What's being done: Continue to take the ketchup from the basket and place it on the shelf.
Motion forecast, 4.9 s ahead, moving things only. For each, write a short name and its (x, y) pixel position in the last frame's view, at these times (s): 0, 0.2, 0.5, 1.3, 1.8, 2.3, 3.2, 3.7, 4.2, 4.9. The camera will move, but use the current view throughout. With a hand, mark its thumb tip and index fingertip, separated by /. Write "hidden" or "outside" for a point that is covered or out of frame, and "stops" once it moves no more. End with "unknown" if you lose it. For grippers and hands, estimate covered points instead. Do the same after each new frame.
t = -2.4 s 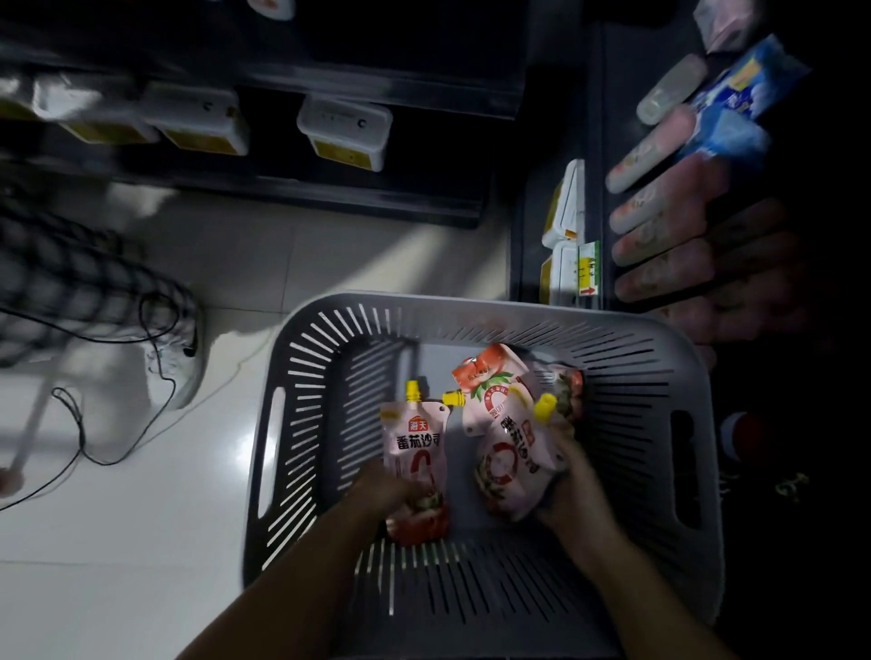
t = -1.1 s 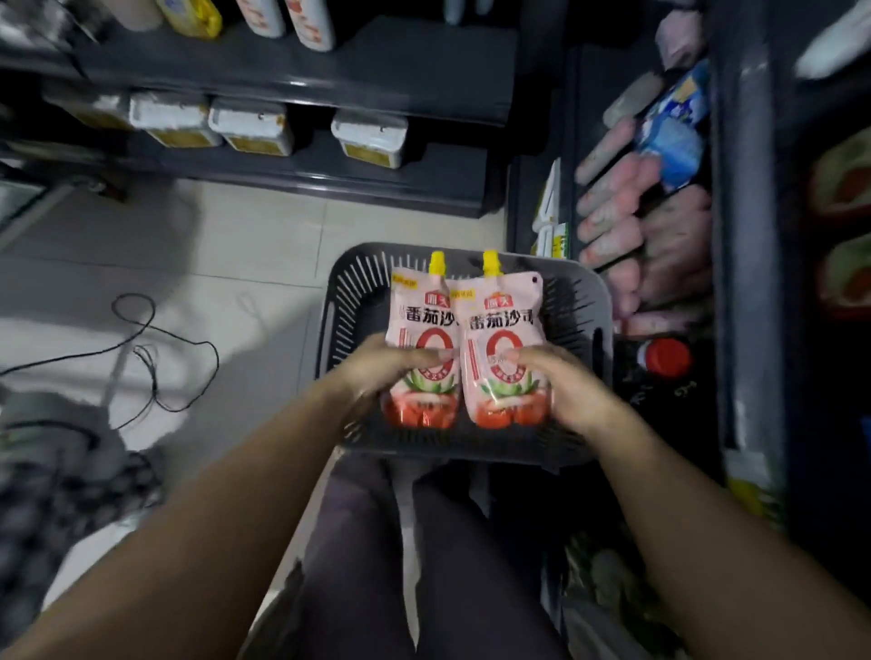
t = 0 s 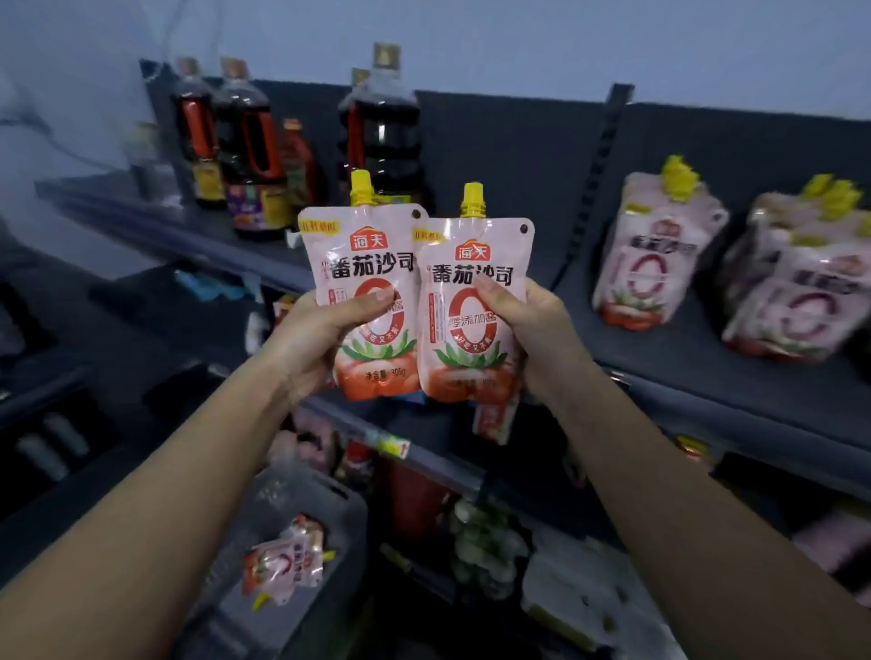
pink ketchup pouch with yellow cap: (367, 299) (542, 284) outside outside outside outside outside stops
pink ketchup pouch with yellow cap: (471, 308) (698, 307) outside outside outside outside outside outside outside outside
left hand: (391, 301)/(397, 284) (571, 292)/(579, 269) outside outside outside outside outside outside outside outside
right hand: (473, 283)/(466, 283) (669, 272)/(654, 268) outside outside outside outside outside outside outside outside

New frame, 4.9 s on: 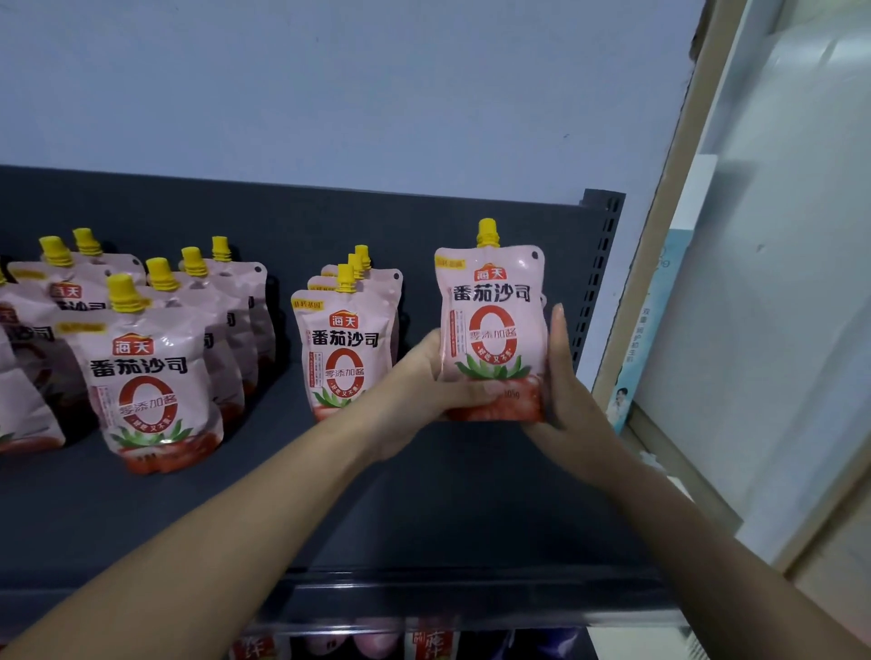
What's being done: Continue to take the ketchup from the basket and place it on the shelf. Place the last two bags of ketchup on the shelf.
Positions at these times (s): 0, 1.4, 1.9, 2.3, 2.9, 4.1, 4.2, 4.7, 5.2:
pink ketchup pouch with yellow cap: (491, 331) (506, 365) (514, 377) (482, 399) hidden hidden hidden hidden hidden
left hand: (499, 391)/(493, 332) (475, 426)/(460, 379) (456, 451)/(427, 395) outside/(1, 505) unknown
right hand: (497, 411)/(541, 303) (497, 428)/(508, 381) (522, 392)/(537, 364) (100, 528)/(95, 484) outside outside outside outside outside

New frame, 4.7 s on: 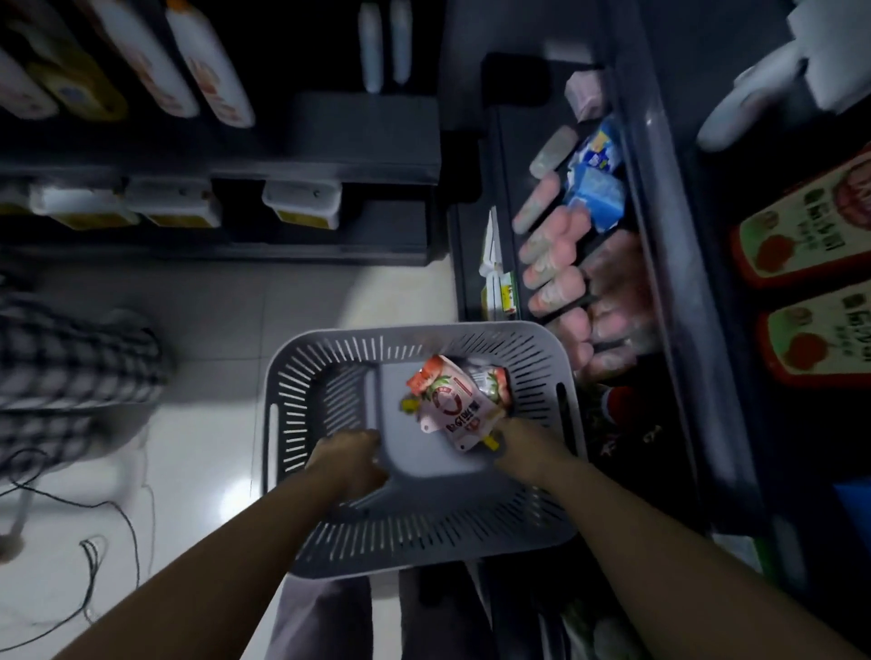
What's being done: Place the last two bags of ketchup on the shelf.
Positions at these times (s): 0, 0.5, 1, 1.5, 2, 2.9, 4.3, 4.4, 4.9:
pink ketchup pouch with yellow cap: (453, 400) (453, 398) (452, 401) (442, 446) (379, 439) (383, 430) hidden hidden hidden
pink ketchup pouch with yellow cap: (489, 384) (489, 384) (489, 384) (489, 384) (464, 405) (454, 434) hidden hidden hidden
left hand: (388, 467)/(378, 439) (422, 443)/(414, 442) (433, 431)/(418, 361) (441, 470)/(442, 451) (391, 430)/(396, 428) (397, 435)/(399, 434) unknown
right hand: (497, 458)/(491, 440) (465, 432)/(481, 421) (470, 423)/(467, 412) (442, 421)/(445, 426) (462, 419)/(458, 401) (448, 408)/(435, 422) unknown

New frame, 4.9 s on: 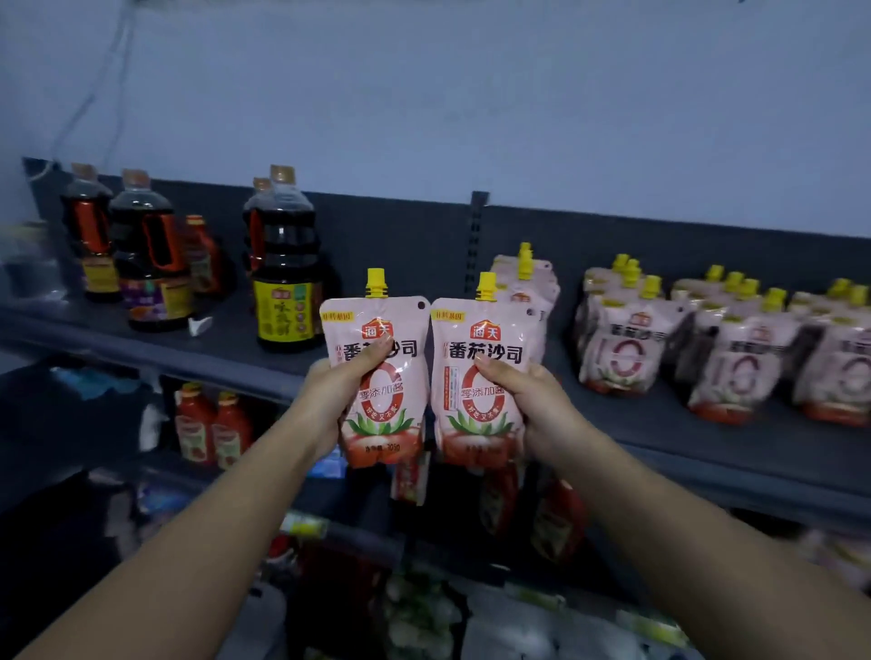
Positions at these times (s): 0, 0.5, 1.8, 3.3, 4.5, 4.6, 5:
pink ketchup pouch with yellow cap: (378, 381) (794, 442) outside outside outside outside outside
pink ketchup pouch with yellow cap: (482, 384) outside outside outside outside stops
left hand: (392, 344)/(397, 352) (825, 400)/(807, 400) outside outside outside outside outside
right hand: (471, 366)/(465, 358) outside outside outside outside outside outside

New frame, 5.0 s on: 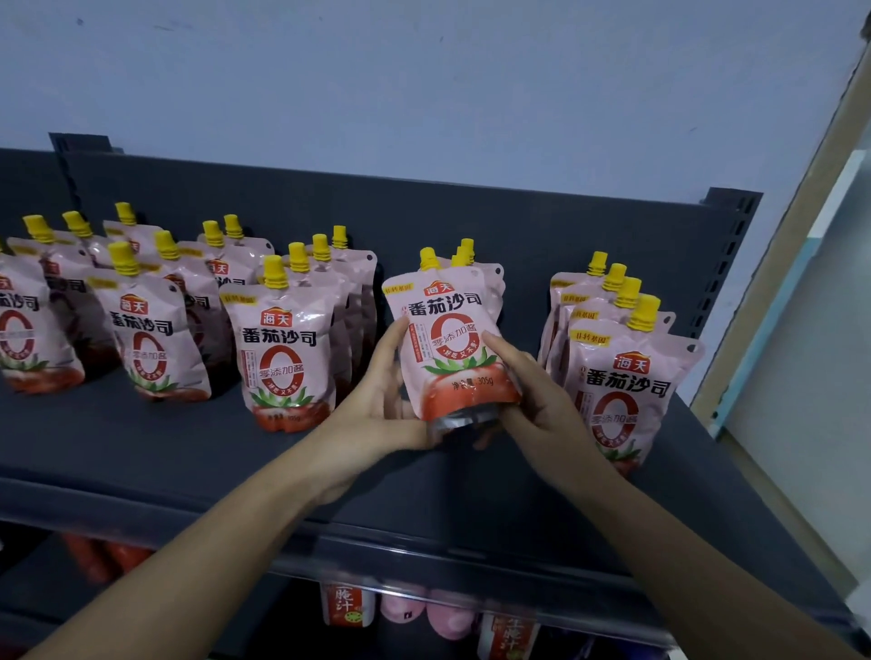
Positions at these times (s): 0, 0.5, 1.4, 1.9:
pink ketchup pouch with yellow cap: (453, 344) (453, 379) (439, 374) (437, 374)
left hand: (448, 436)/(417, 310) (430, 459)/(419, 324) (439, 444)/(417, 362) (441, 428)/(421, 387)
right hand: (488, 401)/(477, 333) (471, 438)/(495, 338) (462, 425)/(470, 384) (565, 470)/(560, 459)

